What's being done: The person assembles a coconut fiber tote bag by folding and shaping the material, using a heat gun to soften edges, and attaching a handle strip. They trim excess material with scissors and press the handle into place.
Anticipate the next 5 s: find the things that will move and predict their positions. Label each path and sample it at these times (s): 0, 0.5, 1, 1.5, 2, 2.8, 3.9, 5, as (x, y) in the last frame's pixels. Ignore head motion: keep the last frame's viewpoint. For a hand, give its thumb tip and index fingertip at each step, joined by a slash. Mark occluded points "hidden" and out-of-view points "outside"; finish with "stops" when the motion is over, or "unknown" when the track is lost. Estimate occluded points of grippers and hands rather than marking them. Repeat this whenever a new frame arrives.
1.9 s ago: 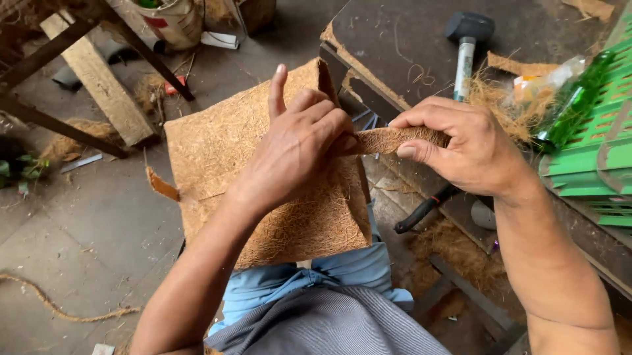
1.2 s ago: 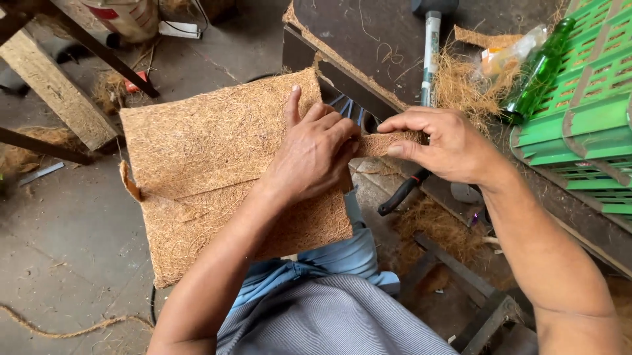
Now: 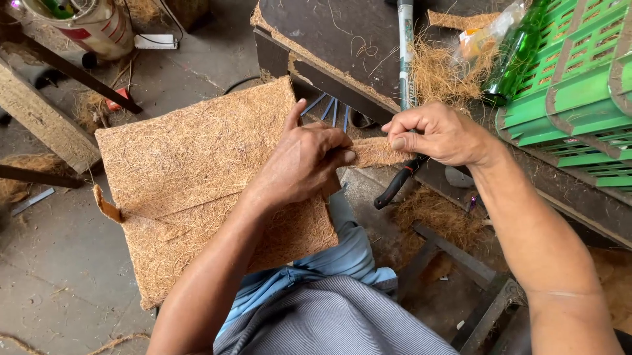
coconut fiber tote bag: (215, 192) (225, 191) (232, 142) (208, 170) (228, 179) (228, 183) (220, 208) (212, 212)
left hand: (355, 156)/(350, 160) (325, 134)/(326, 139) (157, 93)/(166, 88) (274, 246)/(281, 214) (312, 240)/(305, 231) (311, 231)/(304, 228) (238, 231)/(239, 231) (192, 253)/(181, 212)
right hand: (389, 143)/(396, 156) (390, 144)/(366, 116) (370, 136)/(325, 29) (356, 234)/(340, 193) (347, 241)/(344, 224) (335, 243)/(328, 221) (323, 231)/(292, 193) (269, 192)/(256, 182)

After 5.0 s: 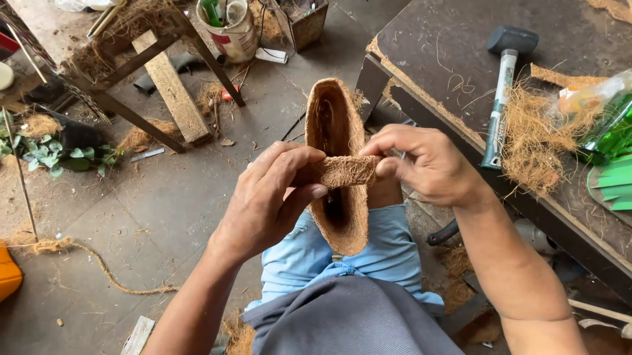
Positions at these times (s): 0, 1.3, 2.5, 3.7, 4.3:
coconut fiber tote bag: (336, 168) (311, 159) (375, 137) (346, 174) (320, 181)
left hand: (323, 187)/(320, 159) (256, 149)/(250, 115) (312, 105)/(287, 67) (336, 135)/(312, 126) (296, 144)/(282, 133)
right hand: (380, 166)/(367, 159) (340, 160)/(353, 145) (435, 109)/(437, 105) (416, 146)/(421, 155) (383, 135)/(387, 134)

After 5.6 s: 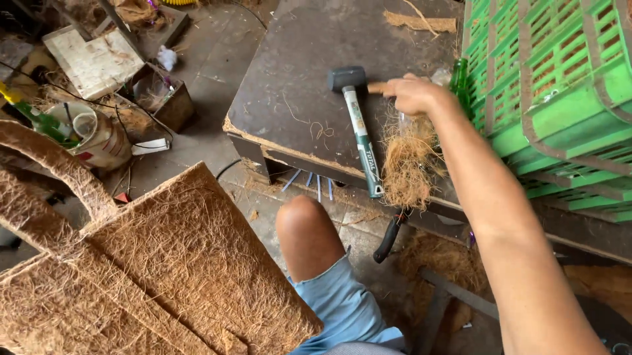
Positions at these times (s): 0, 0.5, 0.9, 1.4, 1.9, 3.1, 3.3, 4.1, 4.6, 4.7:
coconut fiber tote bag: hidden (226, 295) (216, 312) (217, 318) (215, 318) outside (206, 353) (216, 344) outside outside
short coconut fiber strip: (380, 88) (384, 64) (331, 112) (162, 264) (161, 264) (151, 329) (173, 303) (165, 300) (139, 336) (151, 331)
right hand: (413, 104)/(385, 99) (406, 81)/(394, 69) unknown

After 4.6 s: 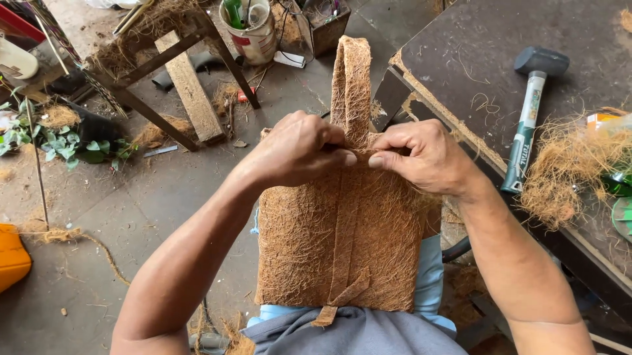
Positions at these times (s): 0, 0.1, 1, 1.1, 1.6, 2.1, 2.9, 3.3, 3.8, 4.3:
coconut fiber tote bag: (341, 225) (341, 224) (348, 222) (358, 218) (347, 221) (338, 222) (334, 228) stops
short coconut fiber strip: (369, 156) (381, 157) (385, 137) (399, 138) (401, 137) (372, 136) (360, 142) (364, 144) stops
clump of loose coconut fibers: (563, 173) (563, 173) (593, 154) (579, 170) (563, 171) (618, 122) stops
left hand: (348, 155)/(336, 165) (347, 156)/(336, 165) (338, 131)/(332, 79) (349, 135)/(355, 97) (361, 142)/(363, 130) (314, 136)/(318, 115) (323, 142)/(323, 138) (330, 137)/(331, 142) (329, 138)/(331, 144) (329, 142)/(334, 145)
right hand: (372, 153)/(368, 159) (382, 147)/(372, 155) (550, 159)/(555, 149) (612, 174)/(626, 168) (575, 160)/(574, 142) (615, 99)/(606, 87) (365, 140)/(369, 131) (363, 148)/(370, 139) (366, 140)/(364, 142) (370, 141)/(362, 148)

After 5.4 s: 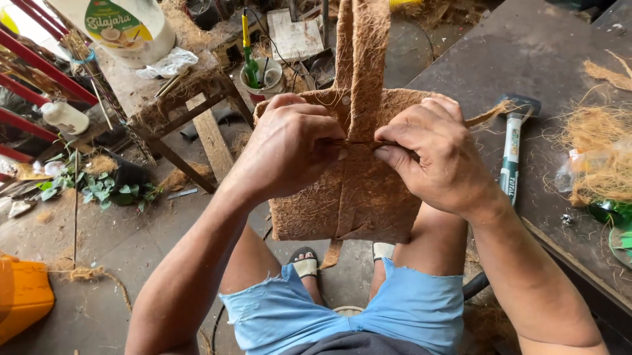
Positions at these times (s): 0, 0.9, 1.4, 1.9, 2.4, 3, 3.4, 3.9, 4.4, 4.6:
coconut fiber tote bag: (348, 173) (331, 133) (322, 165) (321, 177) (303, 22) outside outside outside outside outside
short coconut fiber strip: (380, 148) (269, 73) (323, 104) (337, 114) outside outside outside outside outside outside
left hand: (346, 155)/(332, 154) (263, 141)/(260, 144) (279, 157)/(275, 158) (281, 154)/(285, 153) outside outside outside outside outside outside
right hand: (373, 151)/(378, 142) (422, 159)/(434, 138) (419, 169)/(423, 156) (407, 169)/(410, 151) (410, 24)/(407, 6) (575, 26)/(556, 28) outside outside outside outside

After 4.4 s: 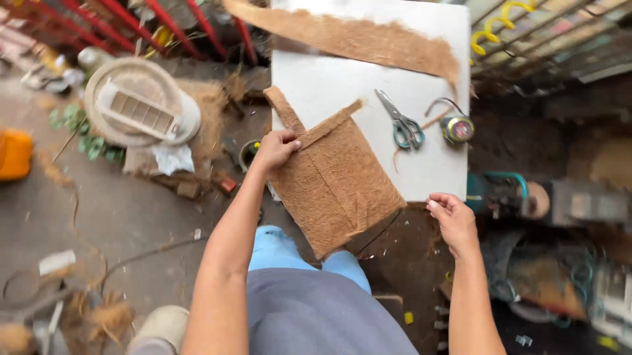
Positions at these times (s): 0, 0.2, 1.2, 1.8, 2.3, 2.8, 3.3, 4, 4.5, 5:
coconut fiber tote bag: (334, 185) (337, 182) (326, 175) (331, 174) (327, 176) (327, 176) (328, 176) (336, 177) stops
short coconut fiber strip: (329, 124) (332, 122) (322, 120) (326, 117) (328, 117) (326, 118) (326, 117) (339, 111) (339, 111) (345, 112)
teal-handled scissors: (400, 122) (400, 122) (358, 174) (347, 166) (341, 166) (340, 166) (341, 166) (401, 138) (389, 133) (397, 133)
small coconut fiber piece: hidden hidden hidden hidden hidden hidden hidden hidden (291, 132) (299, 149)
left hand: (300, 146)/(299, 143) (297, 144)/(292, 132) (300, 147)/(293, 135) (299, 140)/(295, 133) (301, 143)/(296, 133) (300, 144)/(297, 134) (300, 144)/(297, 134) (313, 139)/(312, 134) (298, 133)/(292, 134) (303, 150)/(296, 147)
right hand: (430, 205)/(431, 196) (425, 164)/(426, 158) (363, 185)/(362, 183) (349, 176)/(350, 177) (342, 173)/(344, 172) (341, 173)/(343, 173) (340, 174)/(344, 174) (399, 148)/(402, 146) (399, 145)/(402, 142) (328, 124)/(327, 119)

